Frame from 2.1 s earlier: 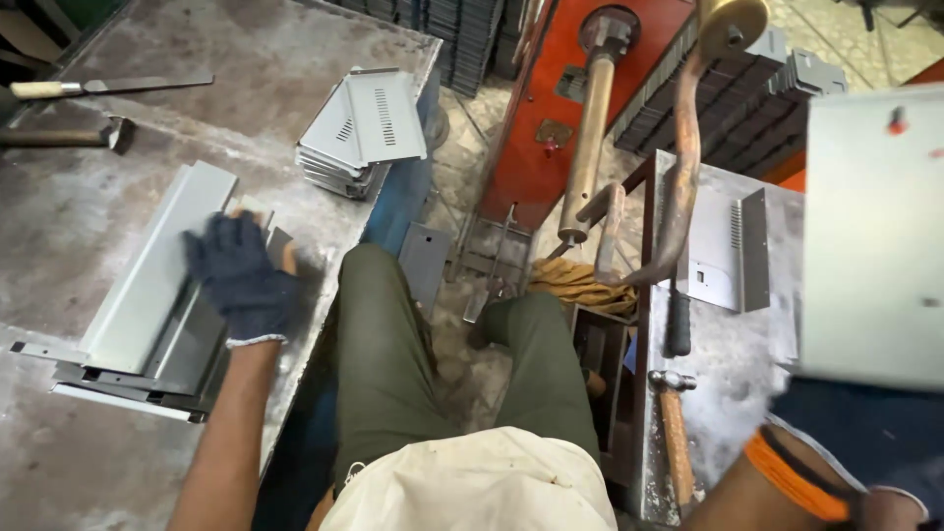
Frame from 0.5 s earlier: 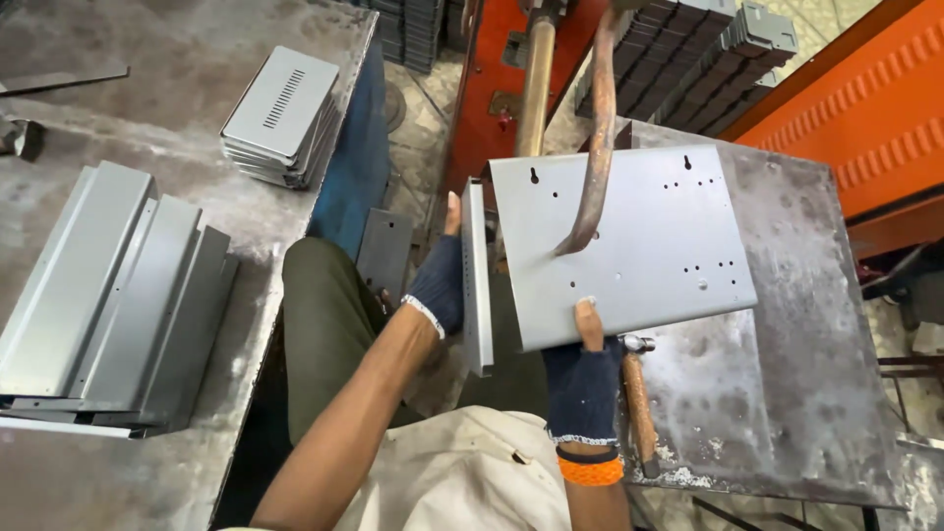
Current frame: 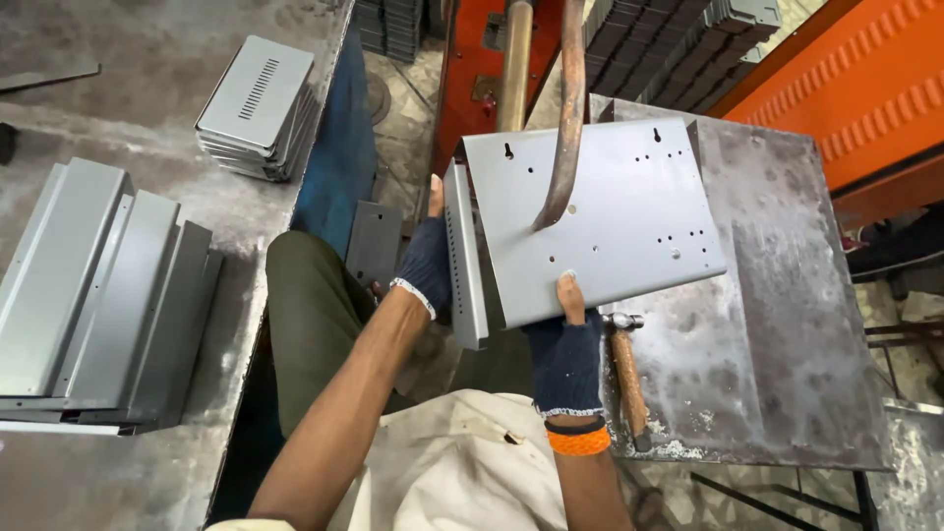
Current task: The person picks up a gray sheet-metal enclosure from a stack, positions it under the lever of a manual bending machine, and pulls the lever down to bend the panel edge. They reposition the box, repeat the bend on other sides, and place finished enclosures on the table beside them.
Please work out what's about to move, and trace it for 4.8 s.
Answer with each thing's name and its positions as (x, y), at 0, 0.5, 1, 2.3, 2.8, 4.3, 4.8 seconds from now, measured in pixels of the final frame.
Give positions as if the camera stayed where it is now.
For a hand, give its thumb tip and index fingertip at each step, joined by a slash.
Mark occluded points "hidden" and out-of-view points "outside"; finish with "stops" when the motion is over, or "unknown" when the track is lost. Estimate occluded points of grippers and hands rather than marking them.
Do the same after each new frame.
gray sheet-metal enclosure body: (593, 218) (594, 216) (605, 185) (613, 148) (615, 152) (581, 183) (611, 171)
gray vented end panel: (463, 254) (474, 231) (484, 211) (503, 173) (502, 178) (488, 264) (559, 274)
left hand: (432, 171)/(471, 202) (441, 149)/(480, 166) (525, 306)/(468, 173) (531, 260)/(487, 137) (534, 258)/(485, 137) (432, 190)/(452, 145) (495, 201)/(522, 189)
right hand: (560, 287)/(557, 265) (573, 284)/(560, 264) (583, 259)/(580, 233) (595, 205)/(577, 201) (596, 203)/(576, 198) (606, 260)/(601, 252) (655, 233)/(645, 225)

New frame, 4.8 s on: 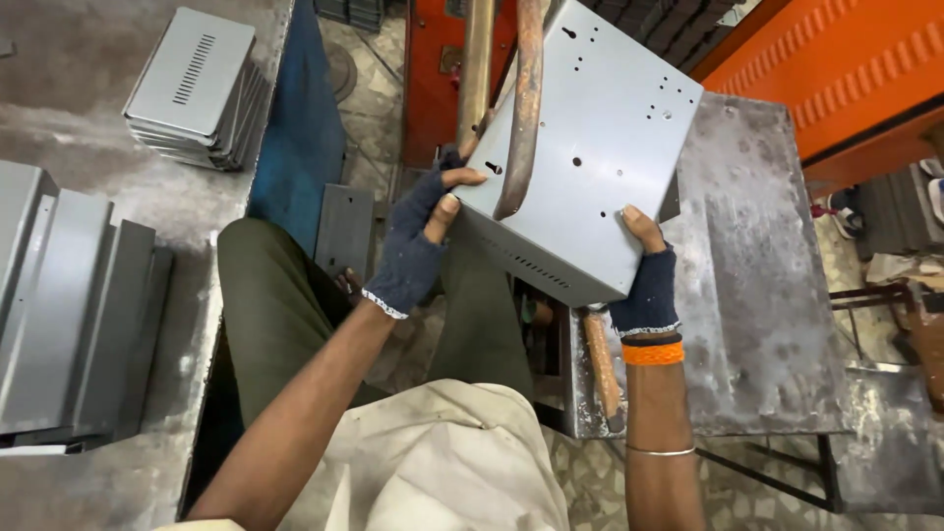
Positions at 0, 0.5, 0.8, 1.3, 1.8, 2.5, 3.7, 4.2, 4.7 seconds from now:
gray sheet-metal enclosure body: (581, 150) (576, 150) (567, 152) (581, 142) (588, 147) (590, 133) (493, 99) (564, 171) (536, 230)
gray vented end panel: (531, 263) (531, 260) (529, 267) (541, 260) (533, 267) (561, 262) (443, 225) (480, 249) (451, 253)
wooden-handled ball-peen hammer: (599, 358) (599, 358) (599, 358) (599, 358) (599, 358) (599, 358) (599, 358) (599, 358) (608, 329)
left hand: (456, 191)/(484, 175) (460, 190)/(484, 170) (456, 194)/(479, 174) (466, 184)/(482, 168) (470, 193)/(490, 180) (523, 239)/(495, 172) (391, 202)/(365, 151) (486, 223)/(442, 159) (483, 213)/(439, 183)
right hand: (630, 213)/(622, 204) (631, 220)/(625, 208) (631, 203)/(619, 193) (633, 208)/(617, 194) (639, 215)/(633, 198) (655, 180)/(642, 176) (550, 180)/(537, 162) (600, 215)/(583, 202) (577, 308)/(624, 299)

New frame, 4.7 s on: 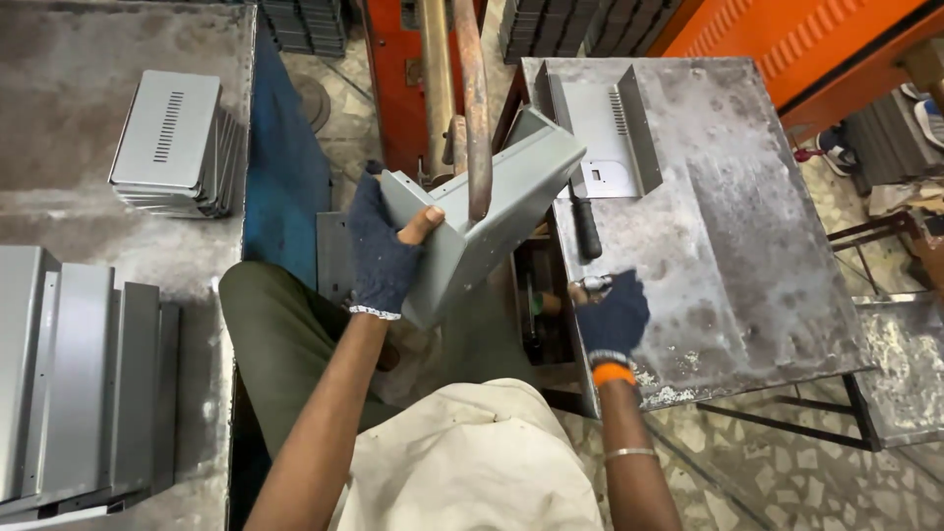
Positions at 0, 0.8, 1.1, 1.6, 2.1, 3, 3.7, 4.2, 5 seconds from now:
gray sheet-metal enclosure body: (499, 214) (488, 216) (494, 210) (502, 174) (501, 169) (498, 239) (544, 201) (567, 183) (566, 187)
gray vented end panel: (420, 251) (421, 274) (427, 274) (425, 217) (432, 219) (408, 241) (439, 209) (443, 211) (443, 221)
wooden-handled ball-peen hammer: (597, 302) (523, 301) (526, 300) (570, 334) (579, 307) (596, 308) (609, 332) stops
left hand: (443, 206)/(397, 186) (439, 200)/(403, 214) (424, 215)/(408, 238) (404, 168)/(435, 210) (412, 168)/(438, 203) (396, 212)/(401, 216) (456, 178)/(435, 130) (462, 224)/(441, 155) (456, 231)/(439, 161)
right hand: (566, 288)/(611, 271) (514, 281)/(510, 284) (492, 280)/(505, 272) (556, 326)/(562, 325) (569, 290)/(573, 282) (594, 319)/(604, 279) (501, 140)/(518, 163) (507, 157)/(530, 180) (507, 159)/(531, 192)

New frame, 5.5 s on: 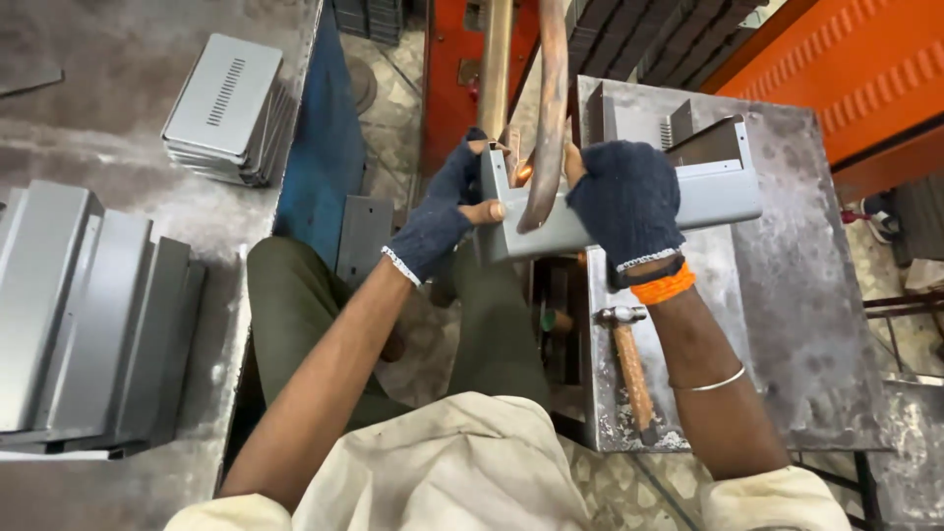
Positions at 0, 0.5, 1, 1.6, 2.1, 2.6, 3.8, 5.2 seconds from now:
gray sheet-metal enclosure body: (622, 199) (620, 203) (485, 316) (390, 173) (384, 168) (388, 167) (415, 150) (418, 312)
gray vented end panel: (491, 204) (491, 224) (473, 311) (528, 237) (529, 235) (529, 233) (553, 207) (540, 278)
wooden-handled ball-peen hammer: (631, 369) (631, 369) (631, 369) (631, 369) (631, 369) (631, 369) (631, 369) (620, 387)
left hand: (511, 212)/(500, 147) (476, 182)/(504, 157) (382, 253)/(416, 244) (482, 162)/(460, 168) (467, 175)/(461, 157) (473, 173)/(463, 158) (499, 148)/(487, 139) (470, 240)/(457, 264)
right hand: (567, 156)/(584, 178) (567, 171)/(580, 194) (611, 288)/(582, 313) (513, 253)/(549, 177) (511, 251)/(546, 186) (516, 246)/(546, 186) (622, 196)/(555, 168) (610, 376)/(613, 381)

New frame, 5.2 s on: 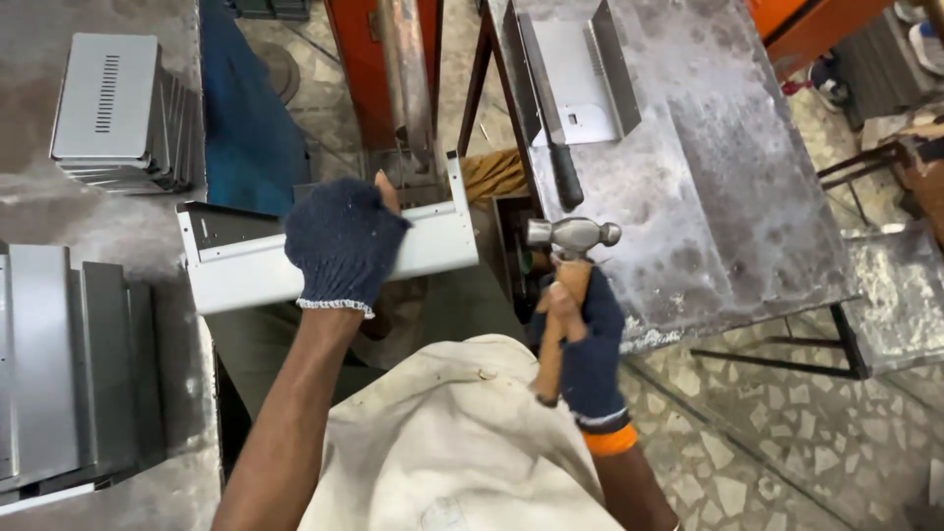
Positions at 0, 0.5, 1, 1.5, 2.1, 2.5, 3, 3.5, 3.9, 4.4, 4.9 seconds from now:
gray sheet-metal enclosure body: (332, 258) (340, 256) (391, 263) (608, 256) (735, 236) stops
gray vented end panel: (462, 207) (463, 208) (523, 225) (763, 299) (650, 238) (659, 255) stops
wooden-handled ball-peen hammer: (563, 295) (541, 299) (571, 255) (579, 263) (587, 273) stops
gray sheet-metal enclosure body: (4, 354) (4, 354) (4, 354) (4, 354) (4, 354) (4, 354) (4, 354) outside (67, 214) (297, 114) (313, 113)
gray vented end panel: (106, 94) (106, 94) (106, 94) (106, 94) (106, 94) (106, 94) (106, 94) (106, 94) (106, 94) (116, 99) (96, 56)
left hand: (378, 181)/(375, 211) (382, 181)/(378, 205) (449, 196)/(435, 234) (701, 269)/(681, 258) (606, 269)/(599, 264) (488, 222)/(498, 218) (56, 250)/outside outside (225, 239)/(214, 202) (179, 113)/(121, 79) (54, 74)/(50, 73)
right hand: (546, 283)/(552, 288) (519, 291)/(527, 287) (573, 268)/(576, 234) (804, 221)/(774, 231) (659, 244)/(684, 235) (498, 241)/(504, 238) (265, 254)/(266, 247) (172, 269)/(138, 212) (210, 270)/(193, 180) (309, 186)/(364, 118) (315, 176)/(377, 119)

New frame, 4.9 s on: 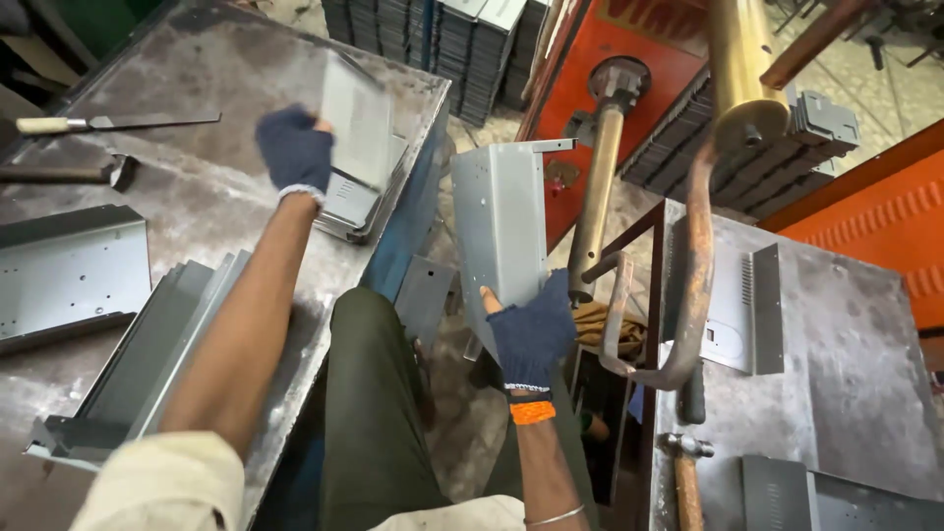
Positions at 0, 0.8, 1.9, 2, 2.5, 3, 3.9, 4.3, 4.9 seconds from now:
gray sheet-metal enclosure body: (501, 236) (877, 414) (719, 361) (723, 358) (715, 365) (707, 365) (722, 307) (729, 292) (726, 284)
gray vented end panel: (356, 118) (396, 292) (471, 287) (470, 310) (478, 339) (533, 324) (558, 280) (567, 270) (568, 266)
left hand: (327, 130)/(324, 127) (348, 302)/(435, 281) (477, 291)/(507, 297) (473, 308)/(522, 324) (463, 353)/(519, 344) (537, 299)/(556, 332) (609, 413)/(558, 278) (611, 388)/(567, 261) (603, 391)/(570, 255)
right hand: (480, 293)/(555, 266) (845, 510)/outside (683, 409)/(681, 386) (681, 408)/(681, 388) (676, 410)/(671, 401) (654, 431)/(653, 400) (678, 370)/(666, 351) (687, 351)/(672, 331) (677, 355)/(668, 334)

